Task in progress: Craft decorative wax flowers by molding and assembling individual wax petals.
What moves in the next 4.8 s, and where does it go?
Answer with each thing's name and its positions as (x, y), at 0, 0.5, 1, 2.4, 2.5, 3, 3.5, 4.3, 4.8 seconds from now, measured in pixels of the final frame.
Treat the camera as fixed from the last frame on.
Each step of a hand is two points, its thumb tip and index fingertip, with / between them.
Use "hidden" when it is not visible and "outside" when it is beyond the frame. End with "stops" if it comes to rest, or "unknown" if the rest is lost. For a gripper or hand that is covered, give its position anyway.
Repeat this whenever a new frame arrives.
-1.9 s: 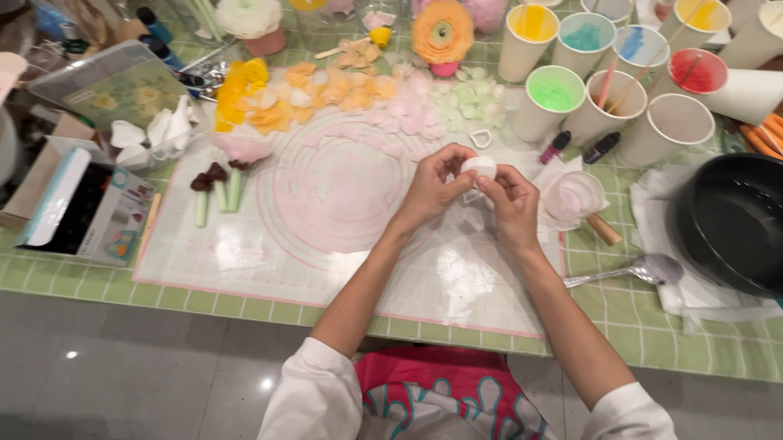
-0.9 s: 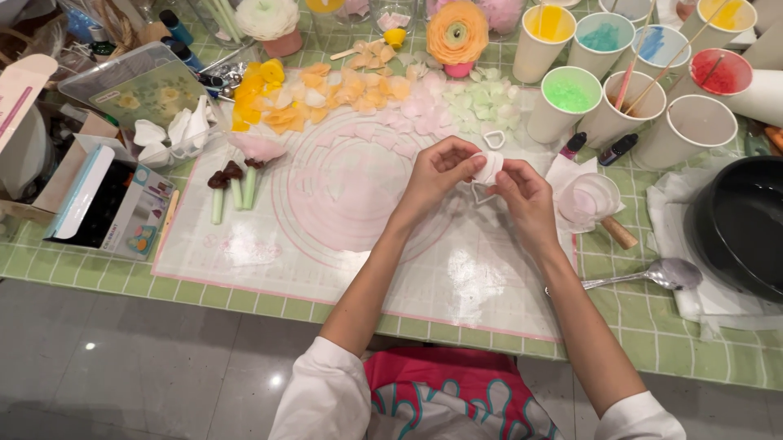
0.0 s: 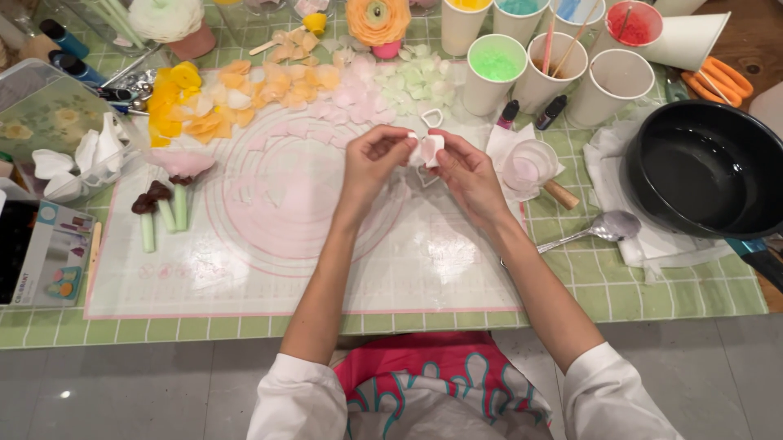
white silicone petal mold half (concave): (433, 150) (448, 142) (443, 155) (436, 161) (435, 161) (432, 166) (433, 162) (452, 162) hidden
white silicone petal mold half (convex): (416, 152) (433, 225) stops
pale pink wax petal: (429, 150) (448, 141) (439, 155) (433, 161) (432, 161) (429, 166) (429, 161) (415, 152) (424, 168)
left hand: (411, 144)/(410, 137) (436, 218)/(430, 200) (426, 153)/(433, 134) (425, 162)/(430, 146) (424, 162)/(430, 144) (420, 159)/(422, 151) (424, 161)/(429, 143) (408, 148)/(407, 145) (420, 158)/(422, 158)
right hand: (442, 153)/(431, 131) (467, 146)/(444, 126) (459, 153)/(443, 146) (456, 154)/(430, 145) (455, 154)/(428, 145) (450, 155)/(422, 150) (451, 152)/(425, 148) (466, 143)/(443, 146) (436, 161)/(430, 160)

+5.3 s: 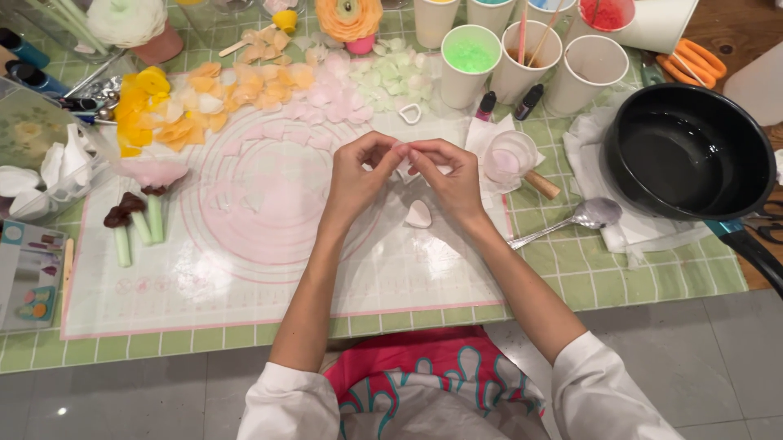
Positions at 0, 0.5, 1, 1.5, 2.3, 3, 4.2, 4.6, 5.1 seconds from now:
white petal-shaped cutter: (407, 172) (407, 172) (407, 172) (407, 172) (407, 172) (407, 172) (407, 172) (407, 173) (273, 193)
pale pink wax petal: (405, 156) (401, 157) (400, 159) (401, 157) (402, 148) (320, 140) hidden hidden hidden
left hand: (403, 149)/(402, 153) (398, 147)/(398, 157) (397, 151)/(394, 161) (396, 149)/(394, 164) (393, 145)/(393, 152) (310, 132)/(307, 132) (402, 204)/(407, 182) (404, 184)/(404, 160) (286, 205)/(270, 183)
right hand: (412, 155)/(407, 148) (410, 159)/(404, 143) (408, 165)/(404, 150) (411, 160)/(410, 150) (415, 154)/(416, 143) (421, 147)/(413, 141) (441, 129)/(426, 131) (441, 129)/(426, 132) (390, 166)/(389, 158)

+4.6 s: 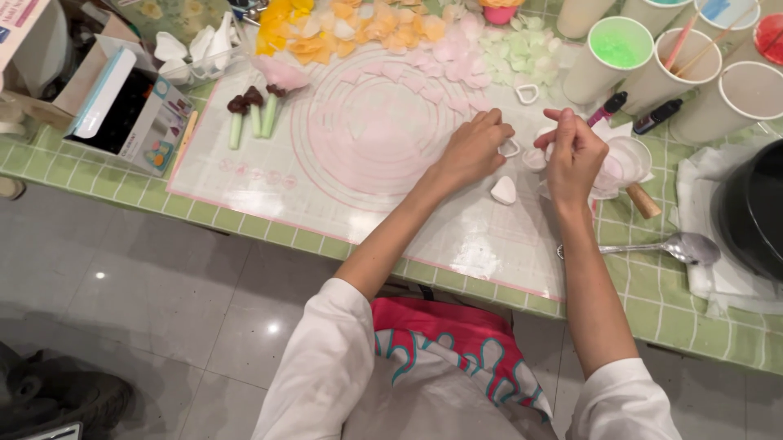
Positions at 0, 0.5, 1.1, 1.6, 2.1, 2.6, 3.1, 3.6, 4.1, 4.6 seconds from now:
white petal-shaped cutter: (508, 148) (378, 124) (383, 126) (383, 126) stops
left hand: (498, 159)/(508, 135) (383, 141)/(375, 115) (389, 144)/(381, 117) (382, 140)/(383, 117) (381, 137)/(377, 123) (382, 139)/(374, 126) (383, 136)/(375, 128) (385, 133)/(381, 120) (383, 140)/(392, 120) (379, 136)/(390, 118)
right hand: (567, 110)/(545, 111) (499, 132)/(500, 125) (401, 137)/(400, 119) (390, 138)/(398, 122) (390, 146)/(400, 126) (388, 144)/(399, 129) (390, 144)/(399, 129) (394, 138)/(401, 118) (463, 110)/(462, 109) (479, 98)/(471, 109)

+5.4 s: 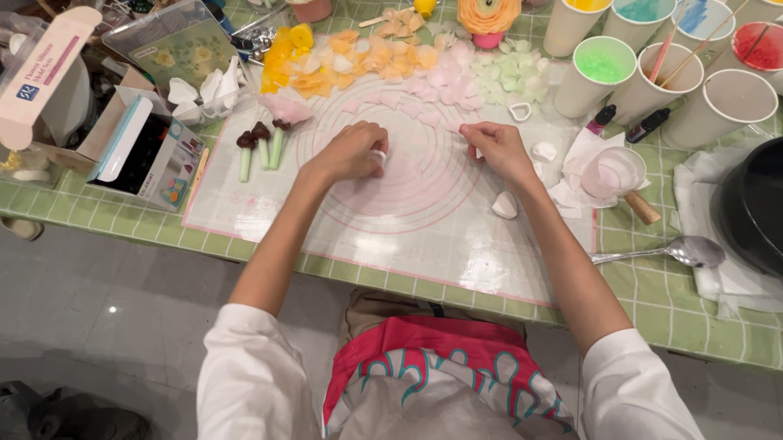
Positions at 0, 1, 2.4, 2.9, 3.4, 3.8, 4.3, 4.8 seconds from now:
white petal-shaped cutter: (379, 156) (380, 157) (492, 135) (500, 132) (493, 129) (492, 132) (497, 140) (494, 147)
left hand: (378, 172)/(379, 151) (372, 170)/(375, 166) (495, 132)/(500, 123) (497, 130)/(505, 120) (492, 126)/(500, 114) (492, 127)/(498, 115) (499, 137)/(503, 128) (499, 146)/(503, 137)
right hand: (465, 128)/(460, 138) (464, 130)/(459, 137) (505, 135)/(505, 122) (515, 126)/(514, 120) (521, 136)/(523, 126) (516, 131)/(517, 116) (507, 140)/(508, 125) (502, 144)/(503, 131)

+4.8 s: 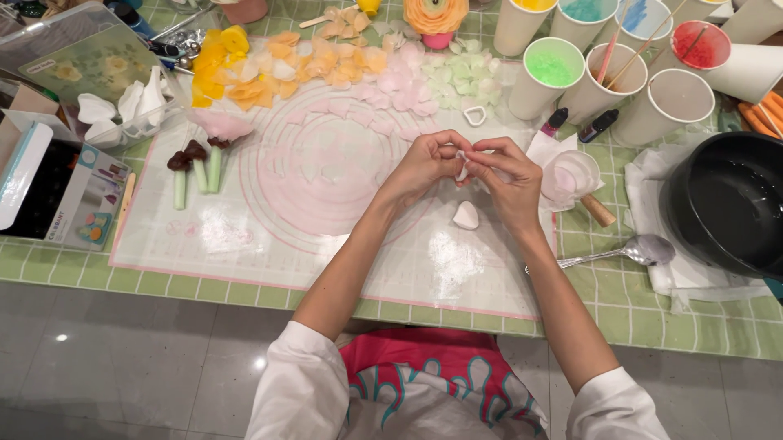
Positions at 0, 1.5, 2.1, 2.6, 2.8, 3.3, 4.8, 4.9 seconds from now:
white silicone petal mold half (concave): hidden hidden hidden (509, 179) (500, 181) (496, 161) (468, 162) (469, 162)
white petal-shaped cutter: (461, 166) (471, 160) (470, 154) (463, 193) stops
pale pink wax petal: (462, 163) (472, 160) (479, 152) (500, 136) (484, 144) (458, 139) (466, 161) (466, 161)
left hand: (466, 163)/(470, 154) (460, 151)/(468, 140) (460, 150)/(469, 140) (453, 177)/(471, 168) (468, 155)/(475, 146) (453, 135)/(453, 132) (466, 158)/(458, 158) (468, 159)/(459, 157)
right hand: (470, 163)/(470, 150) (485, 154)/(475, 155) (490, 153)/(484, 147) (508, 145)/(501, 136) (494, 152)/(490, 144) (508, 151)/(487, 140) (485, 157)/(470, 145) (485, 156)/(471, 144)

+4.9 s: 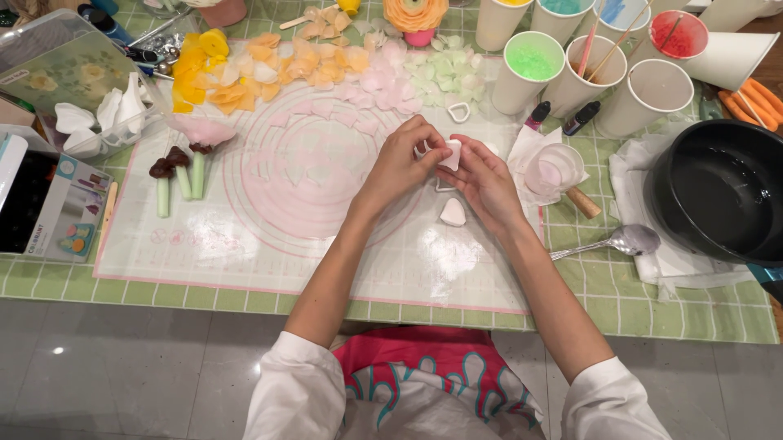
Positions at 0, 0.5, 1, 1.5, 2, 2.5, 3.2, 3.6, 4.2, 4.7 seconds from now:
white silicone petal mold half (concave): (450, 155) (458, 148) (458, 149) (459, 151) (464, 149) (485, 137) (463, 152) (472, 150) (465, 145) (462, 155)
white silicone petal mold half (convex): (453, 213) (453, 213) (453, 213) (453, 213) (453, 213) (452, 212) (461, 145) (467, 144) (465, 134) (462, 145)
pale pink wax petal: (448, 154) (456, 147) (458, 148) (459, 150) (464, 148) (486, 135) hidden hidden hidden hidden
left hand: (449, 152)/(440, 150) (450, 151)/(450, 130) (449, 154)/(450, 140) (447, 151)/(450, 139) (448, 151)/(450, 136) (445, 228)/(453, 201) (467, 162)/(454, 133) (469, 166)/(460, 127) (457, 151)/(455, 129) (457, 165)/(456, 141)
right hand: (466, 149)/(452, 137) (466, 150)/(460, 132) (461, 153)/(459, 134) (463, 151)/(460, 135) (474, 146)/(468, 129) (510, 132)/(490, 121) (491, 140)/(469, 131) (474, 147)/(475, 127) (466, 157)/(471, 127) (465, 161)/(468, 141)

